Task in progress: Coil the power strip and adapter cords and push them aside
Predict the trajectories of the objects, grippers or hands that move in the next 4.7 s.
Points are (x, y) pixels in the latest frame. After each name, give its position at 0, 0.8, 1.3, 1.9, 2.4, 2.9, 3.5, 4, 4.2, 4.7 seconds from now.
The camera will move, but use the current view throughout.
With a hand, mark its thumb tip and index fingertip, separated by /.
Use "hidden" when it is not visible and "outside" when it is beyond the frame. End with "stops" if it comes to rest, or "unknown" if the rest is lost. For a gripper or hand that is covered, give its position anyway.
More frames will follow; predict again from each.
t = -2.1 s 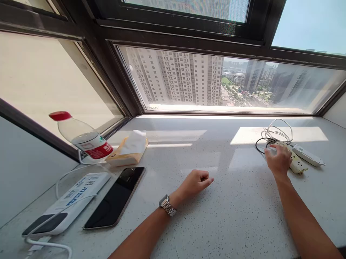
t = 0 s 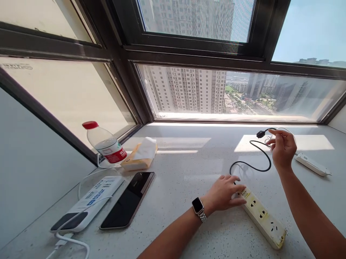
yellowed power strip with black cord: (263, 218) (259, 218) (260, 218) (261, 218) (261, 218) (255, 210) (259, 215) (259, 216) (258, 216) (260, 219)
small white power strip with grey cord: (312, 165) (312, 165) (312, 165) (312, 165) (312, 165) (308, 162) (304, 157) (282, 151) (279, 150) (279, 149)
left hand: (247, 202)/(245, 189) (152, 129)/(162, 133) (154, 120)/(167, 129) (229, 145)/(228, 155) (215, 137)/(215, 149) (215, 138)/(215, 149) (215, 136)/(215, 145) (222, 139)/(217, 148) (222, 142)/(216, 152) (237, 156)/(226, 159)
right hand: (276, 135)/(274, 135) (241, 161)/(244, 164) (238, 169)/(241, 171) (245, 164)/(243, 161) unknown

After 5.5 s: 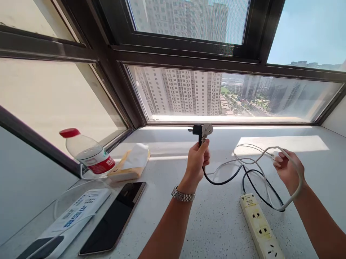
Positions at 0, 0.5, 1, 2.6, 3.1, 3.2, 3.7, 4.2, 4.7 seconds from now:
yellowed power strip with black cord: (261, 227) (269, 237) (278, 235) (322, 178) (312, 179) (314, 181) (325, 176) (327, 179) (313, 177)
small white power strip with grey cord: (278, 155) (297, 160) (329, 158) (318, 145) (314, 145) (312, 146) (307, 142) (311, 146) (301, 142)
left hand: (213, 141)/(203, 153) outside/(88, 25) (86, 52)/(97, 79) (76, 113)/(92, 133) (128, 130)/(131, 143) (131, 138)/(132, 148) (168, 147)/(168, 154) (187, 149)/(184, 157) (124, 145)/(123, 158)
right hand: (282, 147)/(284, 153) (197, 190)/(199, 188) (280, 142)/(288, 142) (249, 152)/(244, 137) (211, 196)/(223, 197) (229, 181)/(238, 186) (277, 166)/(282, 170) (211, 177)/(209, 167) (243, 170)/(249, 174)

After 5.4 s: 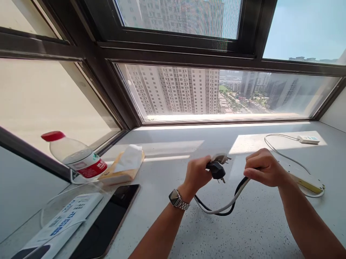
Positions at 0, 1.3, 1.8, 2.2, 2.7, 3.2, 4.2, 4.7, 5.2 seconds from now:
yellowed power strip with black cord: (305, 183) (285, 179) (277, 179) (277, 177) (278, 177) (275, 175) (268, 177) (268, 178) (262, 176)
left hand: (213, 165)/(208, 170) (241, 197)/(234, 200) (224, 164)/(218, 173) unknown
right hand: (241, 175)/(254, 180) (294, 190)/(254, 203) (227, 183)/(212, 155) (219, 168)/(227, 175) (240, 144)/(239, 159) (238, 142)/(237, 158) (230, 156)/(229, 170) (229, 154)/(229, 170) (213, 200)/(218, 198)

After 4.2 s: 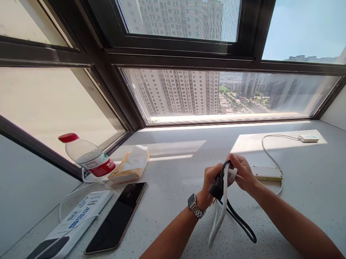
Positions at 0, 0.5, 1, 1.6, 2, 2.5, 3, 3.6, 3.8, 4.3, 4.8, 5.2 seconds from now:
yellowed power strip with black cord: (267, 173) (267, 174) (261, 172) (268, 174) (263, 171) (268, 176) (274, 183) (279, 181) (269, 186) (269, 183) (266, 182) (262, 184)
small white power strip with grey cord: (309, 138) (308, 138) (305, 138) (311, 138) (310, 137) (313, 139) (318, 139) (313, 138) (308, 138) (307, 138) (323, 138) (310, 154)
left hand: (233, 175)/(225, 180) (230, 173)/(219, 169) (182, 140)/(183, 149) (174, 128)/(173, 143) unknown
right hand: (232, 154)/(230, 167) (230, 152)/(231, 168) (216, 196)/(220, 194) (233, 184)/(237, 187) (231, 190)/(236, 186) (229, 187)/(230, 173) (240, 178)/(248, 180) (233, 203)/(243, 198) (236, 198)/(229, 184) (266, 160)/(264, 161) (301, 162)/(300, 165) (314, 149)/(316, 152)

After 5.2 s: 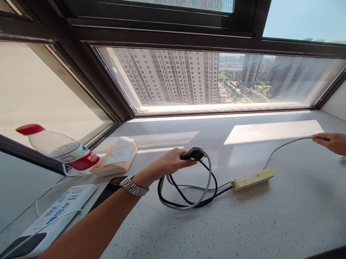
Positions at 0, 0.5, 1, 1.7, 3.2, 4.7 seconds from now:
yellowed power strip with black cord: (253, 180) (255, 181) (255, 172) (252, 170) (241, 159) (206, 131)
small white power strip with grey cord: (308, 148) (277, 180) (255, 216) (277, 191) (246, 170) (199, 139)
left hand: (197, 163)/(188, 166) (228, 168)/(213, 169) (205, 153)/(209, 162) (195, 152)/(197, 169) (189, 155)/(185, 155) (198, 145)/(197, 134)
right hand: (312, 141)/(313, 144) (258, 111)/(260, 120) (158, 212)/(169, 207) outside/(214, 244) (245, 178)/(238, 155) (197, 145)/(200, 131)

